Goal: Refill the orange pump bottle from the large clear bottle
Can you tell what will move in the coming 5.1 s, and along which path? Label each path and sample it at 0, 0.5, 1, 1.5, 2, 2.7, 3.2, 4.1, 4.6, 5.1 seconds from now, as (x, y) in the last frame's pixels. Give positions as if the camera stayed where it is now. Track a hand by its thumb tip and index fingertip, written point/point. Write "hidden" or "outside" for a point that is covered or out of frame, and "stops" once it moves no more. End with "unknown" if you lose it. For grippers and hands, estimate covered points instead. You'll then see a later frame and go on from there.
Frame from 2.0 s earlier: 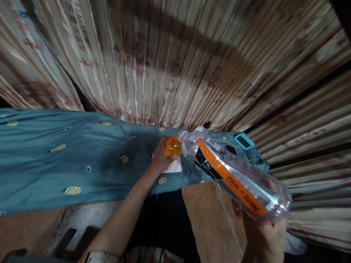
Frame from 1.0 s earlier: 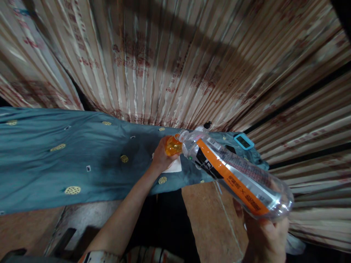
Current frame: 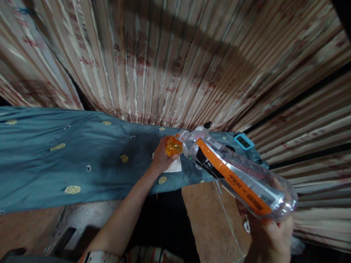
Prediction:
right hand: (256, 211)/(262, 182) (261, 212)/(266, 179) (264, 211)/(264, 179) (262, 210)/(266, 178) (261, 210)/(267, 178) (259, 209)/(267, 175) (260, 210)/(264, 174) (259, 208)/(268, 175) (261, 209)/(266, 173) (263, 211)/(272, 176)

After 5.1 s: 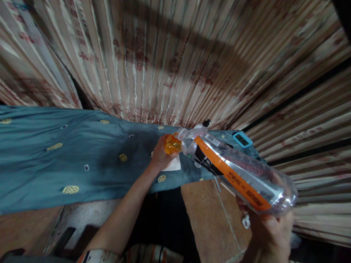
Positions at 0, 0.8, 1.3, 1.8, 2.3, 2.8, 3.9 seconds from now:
large clear bottle with orange label: (237, 172) (238, 172) (238, 171) (238, 171) (239, 170) (228, 172) (149, 179)
left hand: (178, 151)/(173, 138) (178, 151)/(172, 137) (178, 151)/(172, 137) (178, 151)/(172, 137) (178, 151)/(172, 137) (178, 152)/(173, 137) (162, 199)/(155, 190)

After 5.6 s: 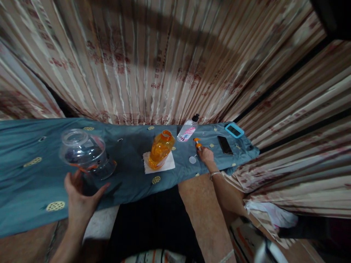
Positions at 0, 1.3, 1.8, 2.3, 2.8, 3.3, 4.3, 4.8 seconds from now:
orange pump head with tube: (200, 148) (300, 126) (223, 104) (167, 126) (163, 131) (163, 132) (157, 137) (153, 128)
left hand: (112, 180)/(74, 168) (163, 168)/(149, 149) (163, 165)/(153, 150) (168, 157)/(156, 139) (167, 155)/(159, 142) stops
right hand: (197, 152)/(201, 151) (296, 124)/(288, 124) (208, 116)/(209, 115) (162, 139)/(165, 133) (165, 143)/(169, 124) (163, 141)/(161, 134) (166, 144)/(161, 134) (165, 144)/(161, 136)

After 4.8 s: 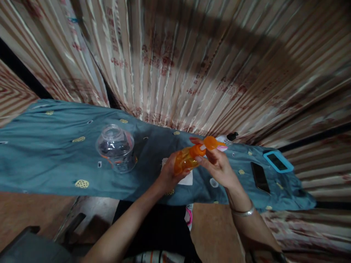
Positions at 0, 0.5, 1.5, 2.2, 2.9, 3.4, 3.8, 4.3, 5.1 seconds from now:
right hand: (194, 160)/(191, 148) (187, 161)/(194, 147) (197, 160)/(193, 149) (199, 161)/(197, 142) (196, 156)/(196, 145) (195, 157)/(192, 144) (197, 158)/(195, 148) (194, 155)/(196, 145) (187, 146)/(193, 151)

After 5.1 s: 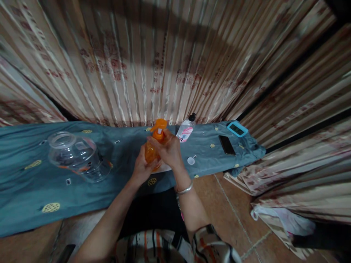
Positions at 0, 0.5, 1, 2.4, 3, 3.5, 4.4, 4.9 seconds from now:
right hand: (148, 136)/(156, 139) (151, 142)/(150, 138) (147, 136)/(152, 131) (153, 139)/(152, 132) (156, 142)/(151, 134) (149, 143)/(155, 131) (149, 140)/(156, 133) (151, 139)/(157, 132)

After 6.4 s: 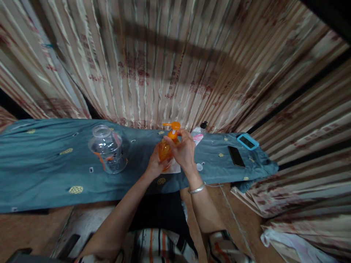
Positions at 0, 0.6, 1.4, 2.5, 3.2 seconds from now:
translucent orange bottle: (166, 149) (165, 149) (165, 149) (169, 152) (189, 150)
orange pump head with tube: (173, 133) (173, 133) (173, 133) (177, 134) (202, 133)
right hand: (166, 135)/(173, 134) (166, 135)/(171, 133) (167, 137)/(168, 135) (158, 156)/(177, 145) (182, 151)/(196, 146)

